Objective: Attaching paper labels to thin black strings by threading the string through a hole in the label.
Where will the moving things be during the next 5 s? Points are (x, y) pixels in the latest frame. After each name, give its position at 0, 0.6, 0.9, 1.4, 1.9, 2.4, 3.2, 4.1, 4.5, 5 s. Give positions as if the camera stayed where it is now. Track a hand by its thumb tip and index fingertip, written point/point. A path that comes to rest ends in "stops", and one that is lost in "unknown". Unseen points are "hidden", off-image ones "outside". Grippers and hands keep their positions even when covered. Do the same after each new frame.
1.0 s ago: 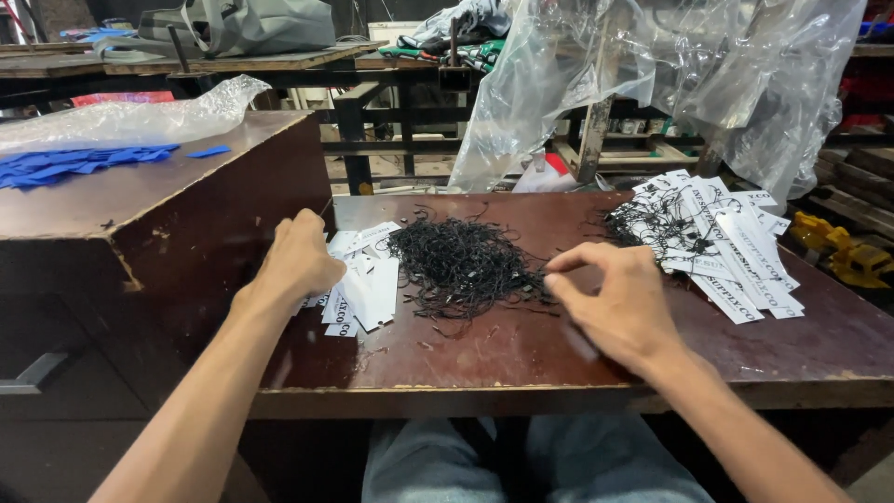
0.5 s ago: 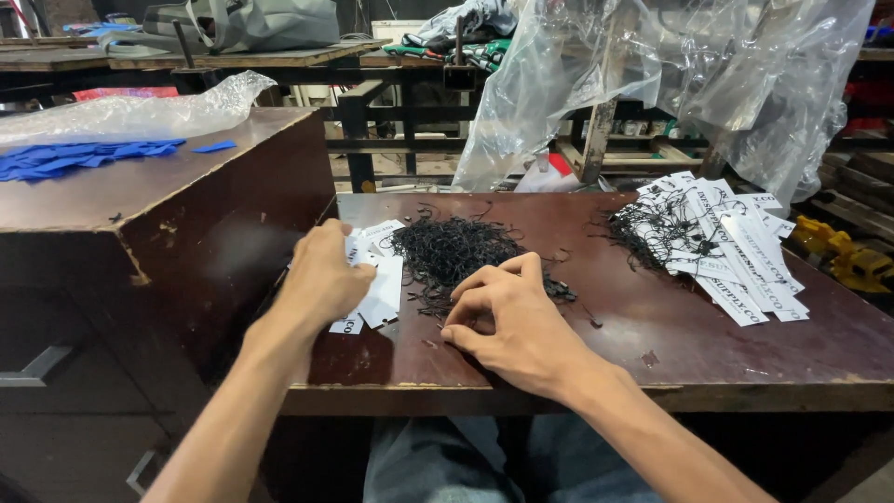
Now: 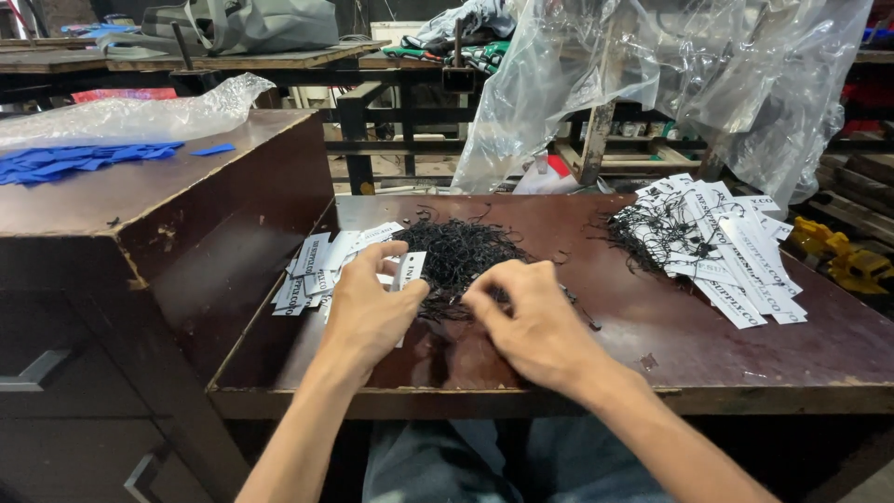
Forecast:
white printed paper label: (408, 286) (465, 301) (492, 317) (495, 322) (490, 323) (490, 326) (481, 278) (512, 239) (530, 238) (543, 238)
thin black string: hidden (513, 285) (508, 278) (506, 276) hidden hidden (454, 250) (478, 213) (500, 208) (512, 208)
left hand: (422, 294)/(407, 251) (475, 281)/(463, 251) (493, 285)/(485, 255) (493, 285)/(488, 267) (495, 286)/(496, 273) (500, 284)/(495, 276) (459, 253)/(457, 246) (432, 241)/(424, 238) (421, 246)/(414, 244) (404, 251)/(399, 250)
right hand: (475, 295)/(472, 306) (509, 279)/(521, 274) (500, 285)/(501, 267) (490, 280)/(489, 278) (491, 284)/(489, 287) (492, 281)/(490, 290) (472, 324)/(500, 260) (511, 276)/(523, 244) (531, 274)/(537, 247) (549, 270)/(552, 246)

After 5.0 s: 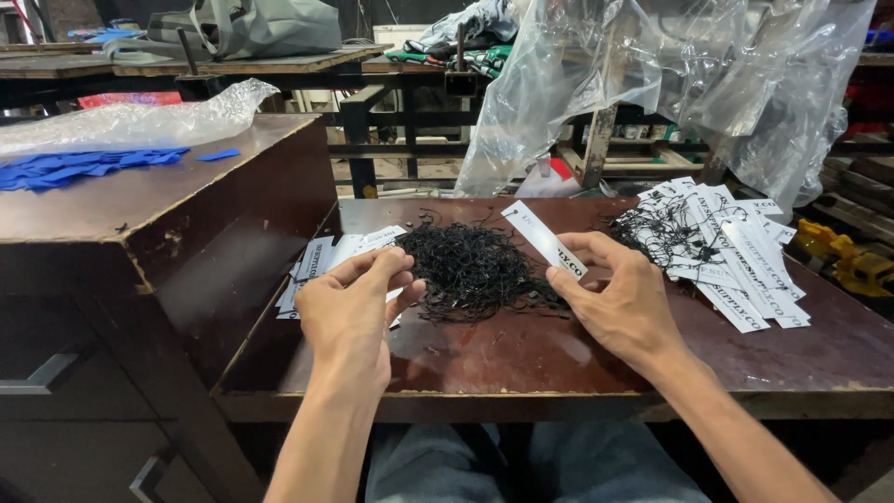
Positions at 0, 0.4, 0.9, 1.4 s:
white printed paper label: (545, 242) (557, 239) (591, 233) (752, 204)
left hand: (407, 255)/(402, 254) (405, 269)/(399, 268) (467, 303)/(470, 306) (473, 311)/(478, 312)
right hand: (551, 274)/(553, 250) (557, 269)/(567, 247) (594, 265)/(609, 242) (738, 212)/(770, 211)

